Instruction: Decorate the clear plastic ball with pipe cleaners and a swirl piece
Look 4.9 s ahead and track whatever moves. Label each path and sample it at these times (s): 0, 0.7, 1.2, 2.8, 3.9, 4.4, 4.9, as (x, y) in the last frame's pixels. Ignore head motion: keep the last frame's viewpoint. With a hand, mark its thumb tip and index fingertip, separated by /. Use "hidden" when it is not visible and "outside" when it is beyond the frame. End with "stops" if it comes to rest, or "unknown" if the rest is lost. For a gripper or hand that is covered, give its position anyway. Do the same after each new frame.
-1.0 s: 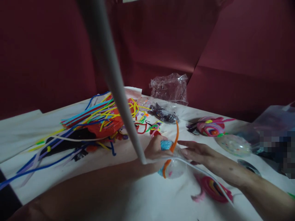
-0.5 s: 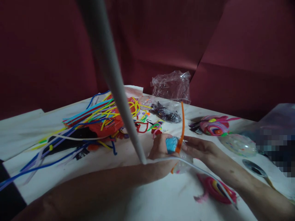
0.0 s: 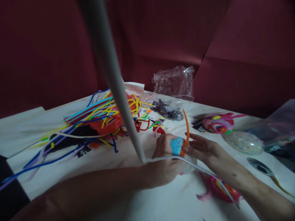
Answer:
clear plastic ball wrapped with blue and orange pipe cleaners: (182, 155) (182, 156) (182, 157) (178, 159) (179, 164) stops
left hand: (185, 159)/(180, 144) (180, 161)/(181, 144) (181, 162)/(181, 143) (169, 127)/(167, 137) (187, 166)/(181, 145) unknown
right hand: (182, 145)/(180, 135) (187, 149)/(187, 147) (186, 145)/(188, 151) (181, 147)/(189, 149) (182, 154)/(185, 153) (181, 151)/(185, 152) (179, 157)/(186, 153)

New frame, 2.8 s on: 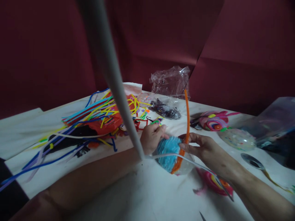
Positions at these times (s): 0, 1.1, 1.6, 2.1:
clear plastic ball wrapped with blue and orange pipe cleaners: (175, 156) (176, 160) stops
left hand: (166, 126)/(165, 135) (183, 162)/(178, 142) unknown
right hand: (177, 143)/(185, 146) (178, 150)/(182, 150) (177, 148)/(182, 149) (175, 153)/(183, 150)

